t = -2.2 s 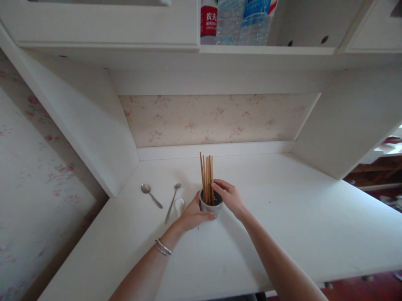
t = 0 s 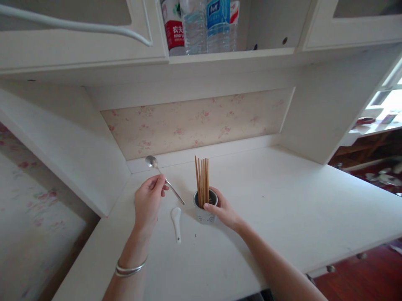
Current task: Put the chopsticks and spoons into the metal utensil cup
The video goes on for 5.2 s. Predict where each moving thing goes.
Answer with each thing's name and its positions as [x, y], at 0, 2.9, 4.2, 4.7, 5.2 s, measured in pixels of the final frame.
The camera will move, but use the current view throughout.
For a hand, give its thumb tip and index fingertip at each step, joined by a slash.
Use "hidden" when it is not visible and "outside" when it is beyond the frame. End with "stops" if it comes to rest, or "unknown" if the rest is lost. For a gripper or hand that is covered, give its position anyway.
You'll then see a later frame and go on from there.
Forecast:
small long-handled metal spoon: [166, 180] [193, 188] stops
large metal spoon: hidden [203, 168] [214, 191] stops
white ceramic spoon: [177, 222] [177, 222] [177, 222] [176, 217] [170, 196]
right hand: [205, 205]/[206, 189] [194, 178]/[195, 182] [203, 212]/[204, 196] stops

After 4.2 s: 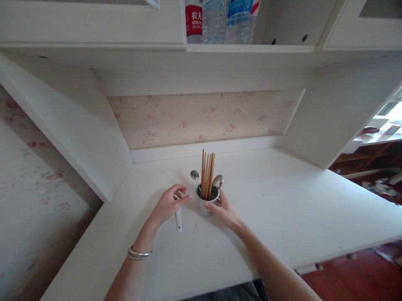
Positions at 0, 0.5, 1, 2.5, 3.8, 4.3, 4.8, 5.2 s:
metal utensil cup: [207, 201] [207, 202] [210, 200] [220, 186] [263, 171] stops
small long-handled metal spoon: [197, 181] [197, 181] [197, 181] [214, 167] [263, 155] stops
large metal spoon: [217, 185] [217, 185] [217, 185] [232, 174] [279, 162] stops
white ceramic spoon: [178, 217] [179, 207] [177, 186] [221, 179] [270, 164] stops
left hand: [190, 197]/[186, 190] [182, 208]/[177, 203] [176, 186]/[171, 185] [196, 199]/[196, 200] unknown
right hand: [206, 204]/[207, 189] [206, 204]/[208, 190] [206, 205]/[208, 189] [220, 190]/[226, 177] [258, 173]/[268, 167] [261, 176]/[279, 169] [227, 193]/[233, 185] [194, 192]/[192, 204]

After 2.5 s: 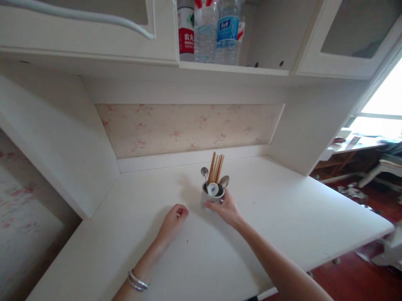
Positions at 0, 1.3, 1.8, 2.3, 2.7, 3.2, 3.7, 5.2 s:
metal utensil cup: [212, 196] [252, 180] stops
small long-handled metal spoon: [205, 176] [251, 164] stops
large metal spoon: [223, 184] [266, 171] stops
white ceramic spoon: [213, 190] [258, 173] stops
right hand: [212, 200]/[217, 187] [247, 182]/[257, 175] [251, 184]/[267, 177] [219, 204]/[224, 196] [185, 204]/[183, 217] [179, 214]/[177, 220] stops

